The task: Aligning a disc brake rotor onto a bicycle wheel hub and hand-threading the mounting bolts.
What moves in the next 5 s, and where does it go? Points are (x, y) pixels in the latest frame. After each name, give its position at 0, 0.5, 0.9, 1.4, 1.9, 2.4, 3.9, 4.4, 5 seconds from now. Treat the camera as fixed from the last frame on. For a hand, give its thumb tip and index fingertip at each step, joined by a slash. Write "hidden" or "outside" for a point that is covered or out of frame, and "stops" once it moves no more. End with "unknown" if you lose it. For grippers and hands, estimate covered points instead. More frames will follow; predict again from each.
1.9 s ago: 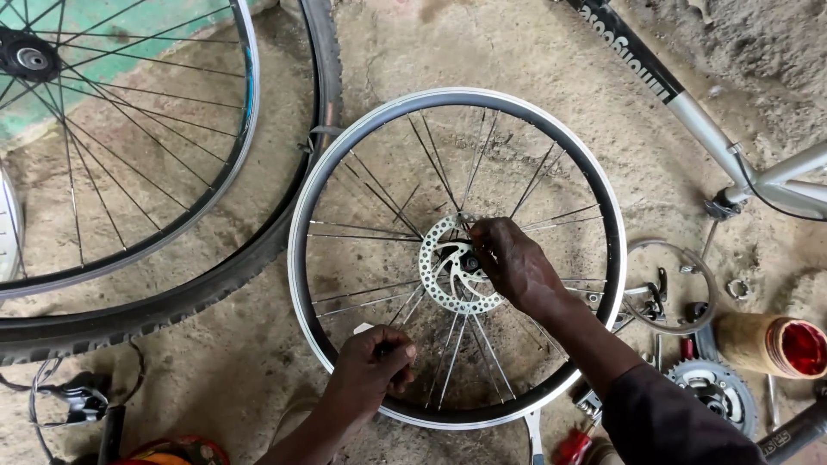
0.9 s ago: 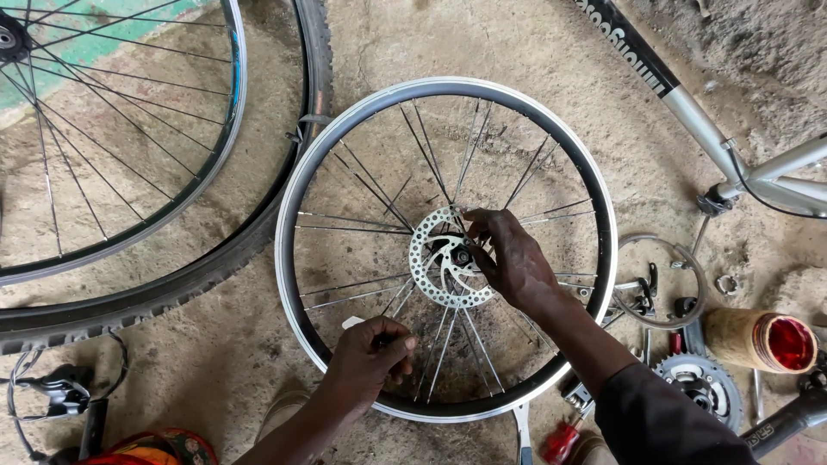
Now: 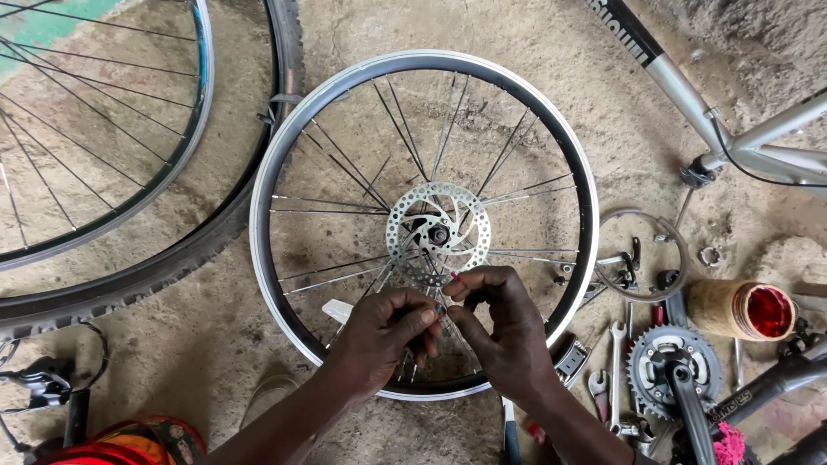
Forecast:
right hand: (450, 319)/(460, 284) (454, 321)/(468, 286) (446, 336)/(459, 298) (446, 339)/(463, 313) (442, 337)/(456, 314) (441, 339)/(458, 308) (452, 350)/(474, 315) (459, 347)/(470, 305) (478, 330)/(475, 297)

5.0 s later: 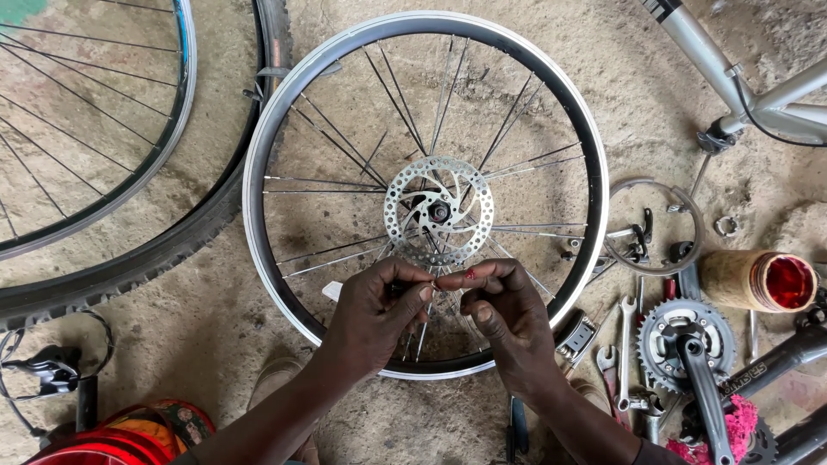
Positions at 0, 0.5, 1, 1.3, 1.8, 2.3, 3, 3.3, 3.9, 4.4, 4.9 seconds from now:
small rotor bolt: (434, 284) (434, 283) (440, 294) (441, 297) (442, 298) (443, 299) (436, 295) (436, 295) (438, 294) (434, 293) (447, 294)
left hand: (430, 298)/(431, 290) (426, 294)/(425, 292) (434, 302)/(430, 301) (439, 306)/(434, 305) (439, 313)/(442, 302) (437, 308)/(438, 308) (433, 299)/(431, 303) stops
right hand: (476, 312)/(473, 277) (475, 314)/(475, 277) (449, 317)/(471, 279) (448, 316)/(471, 279) (452, 307)/(471, 276) (462, 309)/(471, 283) (471, 311)/(471, 285) (466, 317)/(468, 296) (458, 316)/(472, 283) (476, 314)/(468, 281) (466, 306)/(480, 265)

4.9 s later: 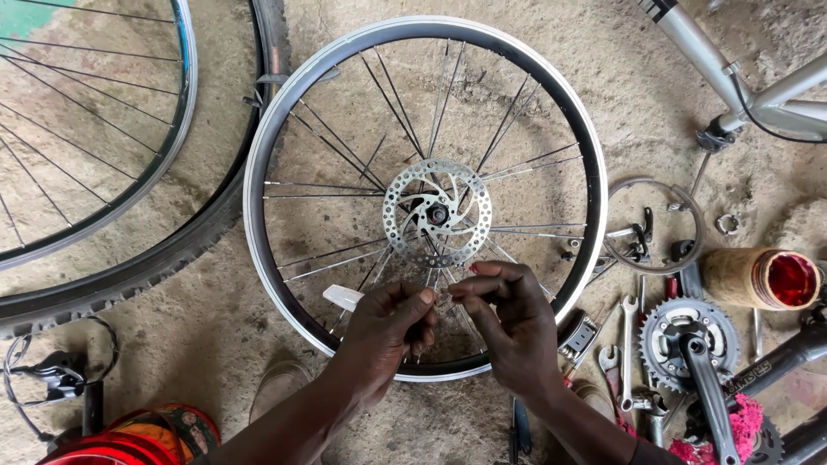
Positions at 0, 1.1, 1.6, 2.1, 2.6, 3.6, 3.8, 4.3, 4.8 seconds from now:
small rotor bolt: (445, 297) (451, 292) (481, 217) (474, 214) (468, 215) (452, 208) (450, 208) (444, 201) (440, 199)
left hand: (430, 299)/(432, 309) (414, 282)/(437, 312) (397, 280)/(407, 296) (392, 241)/(402, 257) (390, 240)/(402, 253) (389, 240)/(400, 257) (389, 242)/(400, 260) stops
right hand: (464, 309)/(477, 268) (459, 299)/(472, 256) (477, 229)/(499, 196) (476, 220)/(496, 190) (471, 221)/(491, 191) (458, 215)/(461, 182) (456, 213)/(458, 182) (447, 218)/(441, 189) (448, 212)/(440, 193)

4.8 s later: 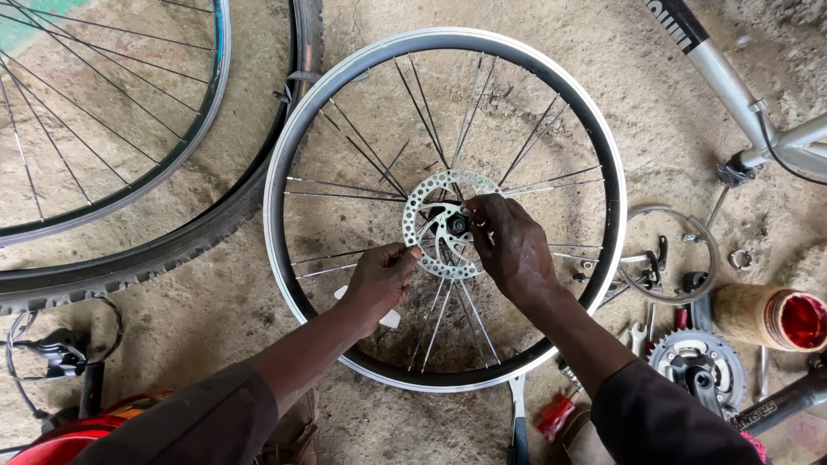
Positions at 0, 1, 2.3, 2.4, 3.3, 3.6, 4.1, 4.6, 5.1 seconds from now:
small rotor bolt: hidden hidden (409, 293) (414, 293) (447, 278) (445, 290) (440, 303) (442, 304) (443, 309)
left hand: (412, 249)/(416, 272) (411, 251)/(419, 271) (412, 294)/(420, 290) (415, 293)/(422, 293) (424, 282)/(435, 275) (432, 290)/(442, 285) (433, 302)/(441, 294) stops
right hand: (474, 227)/(468, 208) (472, 226)/(471, 203) (470, 228)/(473, 200) (470, 224)/(474, 201) (463, 293)/(460, 273) (455, 305)/(455, 285) (446, 315)/(452, 295) (440, 320)/(446, 299) (437, 320)/(440, 301)

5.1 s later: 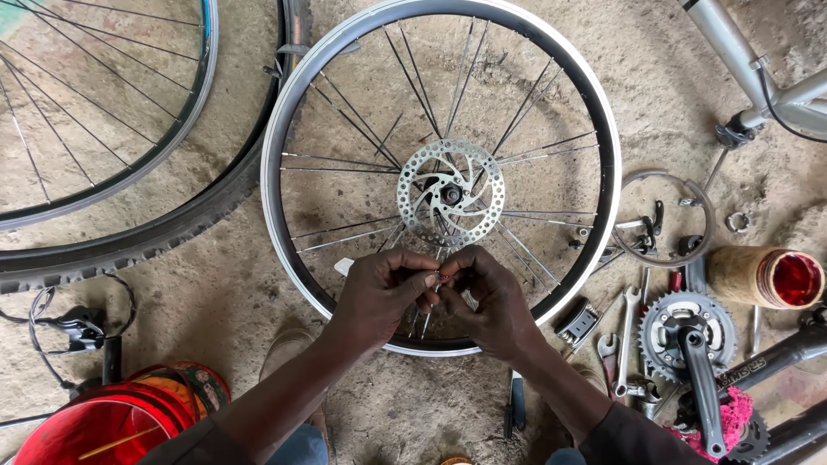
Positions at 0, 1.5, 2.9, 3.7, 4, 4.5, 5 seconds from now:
right hand: (432, 291)/(434, 272) (440, 287)/(443, 275) (442, 291)/(443, 282) (459, 277)/(466, 259) (448, 290)/(457, 265) (449, 284)/(458, 264) (452, 280)/(456, 263)

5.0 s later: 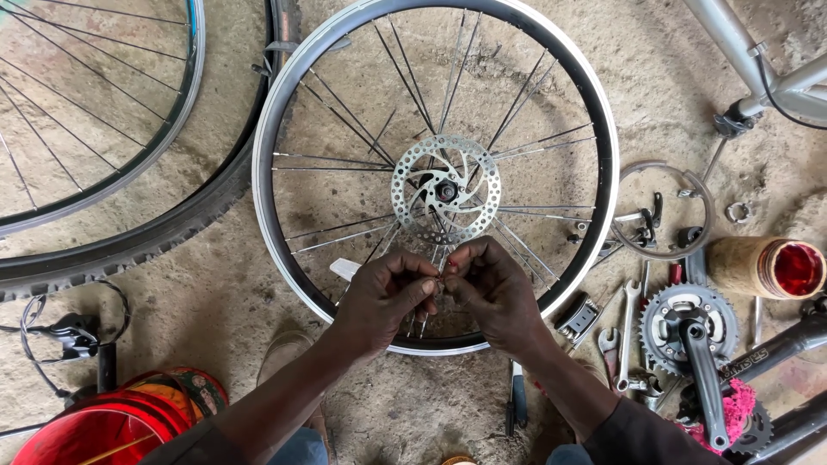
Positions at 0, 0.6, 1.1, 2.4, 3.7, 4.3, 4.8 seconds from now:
black and silver spoked bicycle wheel: (435, 174) (435, 174) (435, 174) (435, 174) (435, 174) (437, 176) (430, 209)
small rotor bolt: (441, 278) (437, 283) (435, 291) (434, 288) (441, 285) (492, 241) (500, 227)
left hand: (429, 281)/(434, 277) (429, 280)/(432, 280) (428, 281)/(429, 284) (426, 284)/(423, 282) (411, 268)/(419, 270) (404, 248)/(393, 228) (422, 276)/(414, 262)
right hand: (447, 279)/(451, 262) (448, 284)/(445, 273) (435, 297)/(437, 283) (438, 293)/(444, 274) (444, 297)/(449, 274) (489, 253)/(505, 234) (498, 237)/(514, 219)

